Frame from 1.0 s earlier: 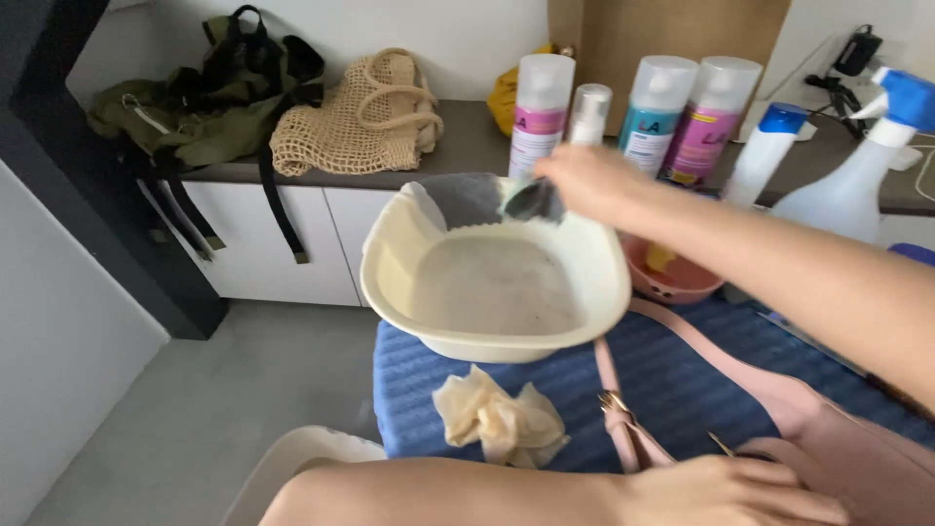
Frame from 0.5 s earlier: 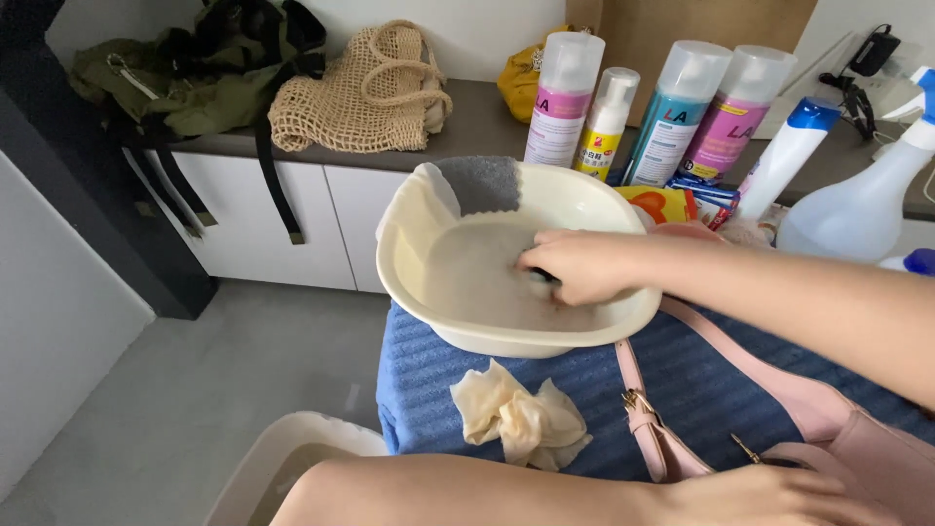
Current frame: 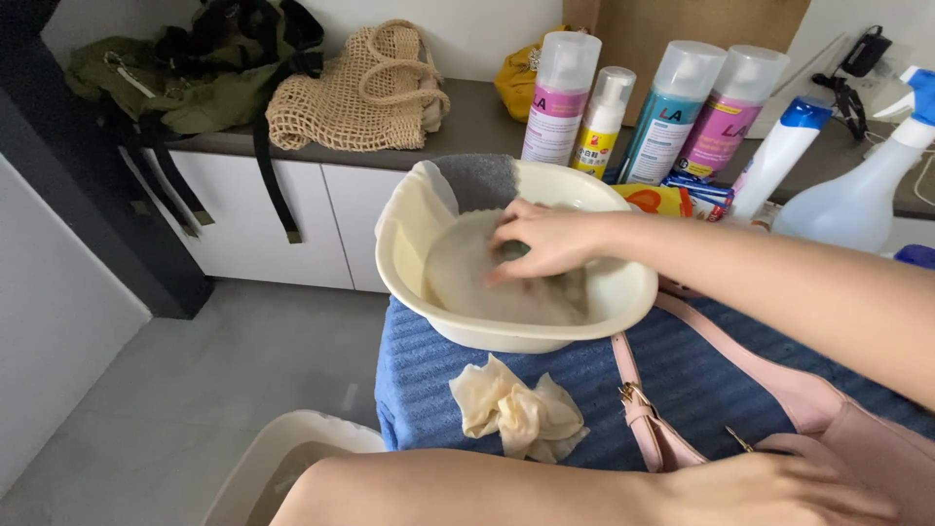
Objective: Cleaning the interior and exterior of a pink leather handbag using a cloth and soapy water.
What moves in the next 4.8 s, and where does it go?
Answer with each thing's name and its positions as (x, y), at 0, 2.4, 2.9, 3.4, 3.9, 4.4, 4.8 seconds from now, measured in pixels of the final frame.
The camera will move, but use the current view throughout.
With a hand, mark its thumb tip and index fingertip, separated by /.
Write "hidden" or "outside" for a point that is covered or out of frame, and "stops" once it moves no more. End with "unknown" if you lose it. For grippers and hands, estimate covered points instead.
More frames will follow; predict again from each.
small grey-green cloth: (513, 251) (488, 247) (506, 175) (514, 186) (524, 253) (500, 231) (511, 250)
left hand: (778, 523)/(877, 510) outside outside/(908, 516) outside outside outside outside
right hand: (493, 279)/(494, 254) (495, 235)/(505, 252) (492, 205)/(486, 186) (476, 185)/(496, 214) (490, 207)/(490, 226) (499, 248)/(482, 221) (502, 243)/(495, 237)

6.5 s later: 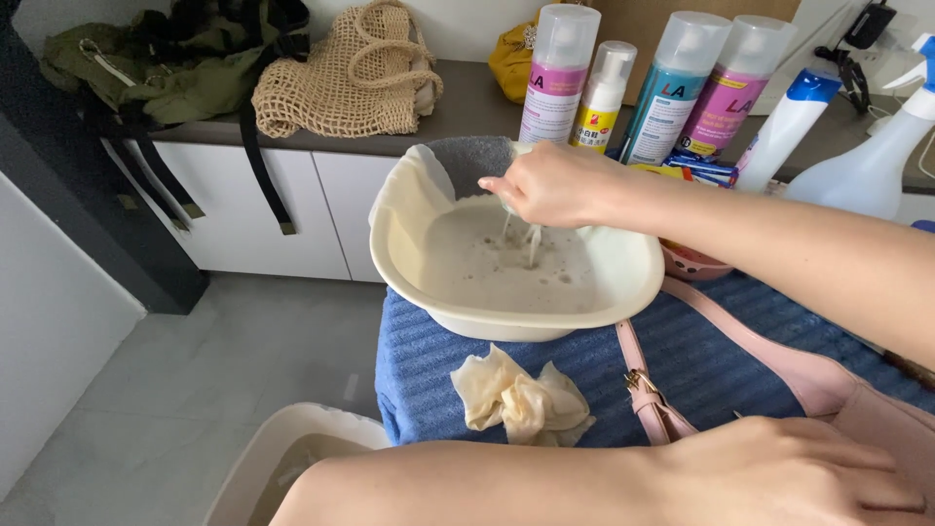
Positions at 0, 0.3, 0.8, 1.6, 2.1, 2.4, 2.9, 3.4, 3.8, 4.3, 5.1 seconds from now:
small grey-green cloth: (509, 215) (509, 215) (512, 256) (497, 240) (512, 160) (509, 183) (503, 214) (499, 240) (493, 234) (505, 243) (524, 227)
right hand: (499, 187)/(550, 209) (499, 230)/(493, 224) (502, 267)/(515, 272) (490, 227)/(497, 242) (476, 187)/(494, 185) (456, 165)/(531, 195) (474, 120)/(522, 171) (511, 265)/(500, 238) (491, 216)/(496, 188) (482, 211)/(495, 222) (469, 208)/(526, 213)

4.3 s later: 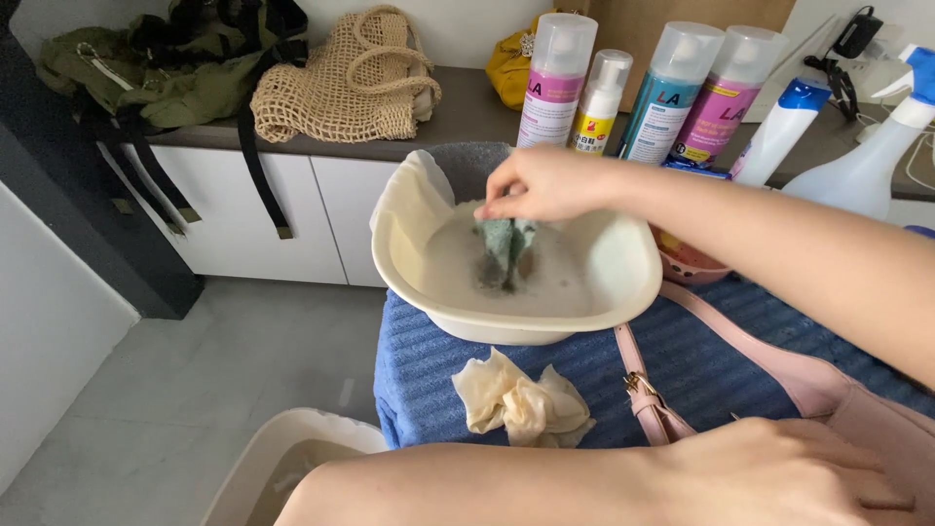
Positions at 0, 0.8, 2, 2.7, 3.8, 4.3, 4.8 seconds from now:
small grey-green cloth: (505, 245) (525, 230) (536, 232) hidden hidden hidden hidden
right hand: (483, 214)/(495, 224) (470, 211)/(527, 216) (543, 228)/(529, 237) (486, 205)/(523, 200) (452, 205)/(523, 227) (470, 162)/(464, 169) (459, 129)/(473, 162)

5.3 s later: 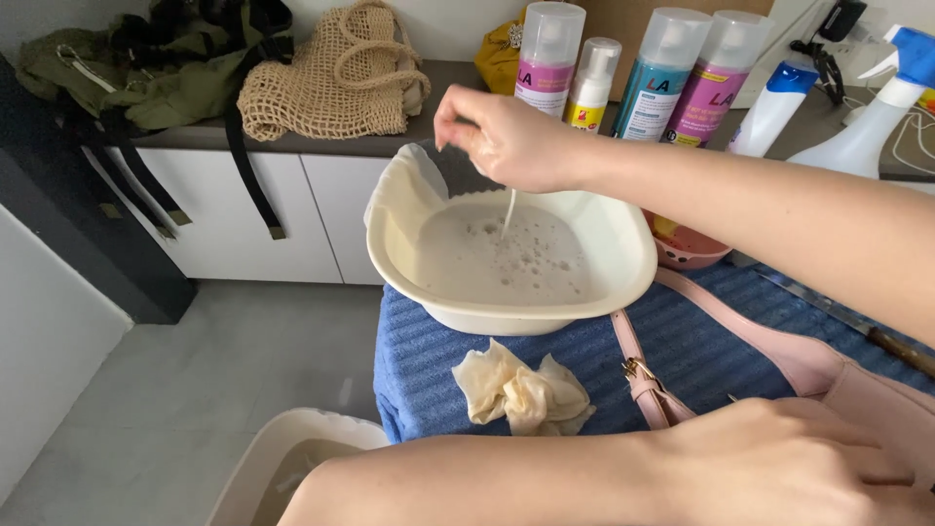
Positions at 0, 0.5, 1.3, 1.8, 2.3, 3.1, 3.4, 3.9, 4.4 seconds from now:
small grey-green cloth: hidden hidden hidden hidden hidden hidden (569, 219) (814, 224) outside
pink leather handbag: (884, 419) (884, 419) (884, 419) (884, 419) (884, 419) (884, 419) outside outside outside
left hand: outside/(892, 518) outside/(884, 517) outside/(922, 521) outside/(927, 514) outside/(926, 521) outside/(883, 441) (891, 488)/(781, 445) outside/(839, 510) outside
right hand: (443, 136)/(449, 152) (445, 155)/(520, 169) (472, 120)/(532, 146) (483, 205)/(531, 221) (493, 210)/(506, 212) (527, 231)/(556, 220) (580, 239)/(565, 232) (805, 259)/(762, 214) outside

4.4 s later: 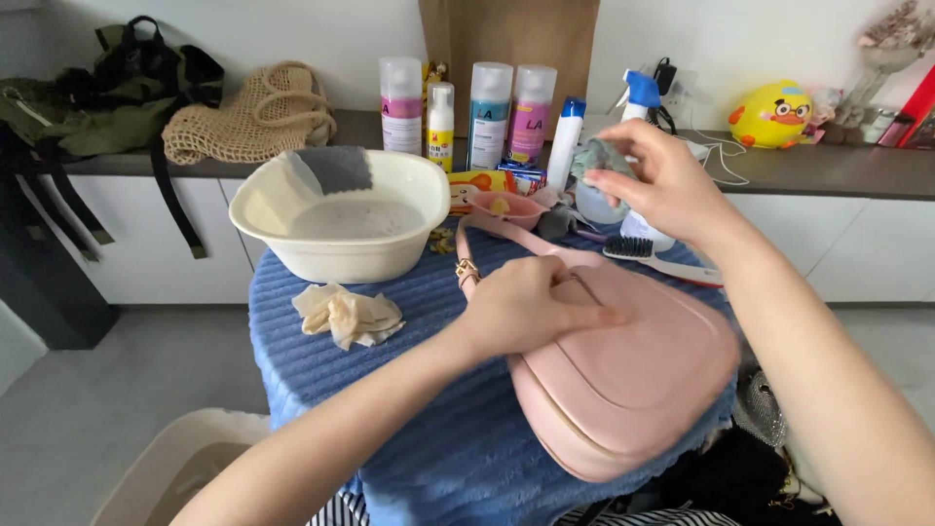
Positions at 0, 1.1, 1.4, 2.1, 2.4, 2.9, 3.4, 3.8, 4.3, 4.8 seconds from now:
small grey-green cloth: (599, 161) (602, 162) (614, 178) (568, 204) (538, 192) (561, 159) (576, 199) (582, 189) (576, 175) (556, 219)
pink leather handbag: (621, 358) (547, 239) (543, 238) (522, 236) (517, 239) (521, 234) stops
left hand: (622, 320)/(557, 305) (536, 226)/(526, 194) (528, 210)/(512, 199) (510, 197)/(493, 205) (510, 192)/(489, 205) (509, 182)/(491, 205) (510, 182)/(489, 205) (508, 177)/(485, 205) (516, 177)/(485, 212) (524, 180)/(491, 212)
right hand: (592, 178)/(590, 148) (610, 154)/(612, 152) (608, 163)/(626, 181) (578, 204)/(564, 204) (547, 212)/(528, 179) (568, 191)/(561, 155) (557, 206)/(571, 208) (559, 190)/(582, 199) (556, 222)/(571, 224) (545, 255)/(560, 255)

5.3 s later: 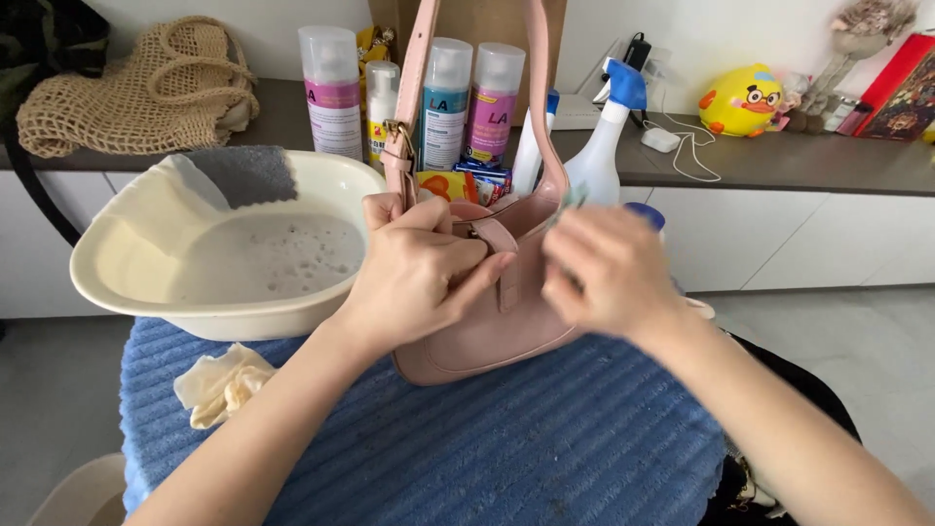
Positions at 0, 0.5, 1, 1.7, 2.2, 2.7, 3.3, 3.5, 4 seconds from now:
small grey-green cloth: (571, 207) (584, 210) (559, 324) (573, 237) (577, 244) (534, 281) (535, 334) (533, 343) (506, 283)
left hand: (507, 252)/(453, 285) (507, 253)/(454, 289) (525, 263)/(470, 292) (516, 262)/(464, 294) (514, 262)/(467, 288) (507, 253)/(481, 261) (493, 240)/(463, 252) (484, 234)/(421, 179) (439, 197)/(450, 221)
right hand: (544, 271)/(553, 267) (568, 248)/(588, 253) (556, 353)/(562, 347) (547, 291)/(563, 290) (548, 287)/(560, 288) (526, 325)/(527, 314) (520, 364)/(528, 330) (524, 353)/(519, 350) (462, 345)/(430, 326)

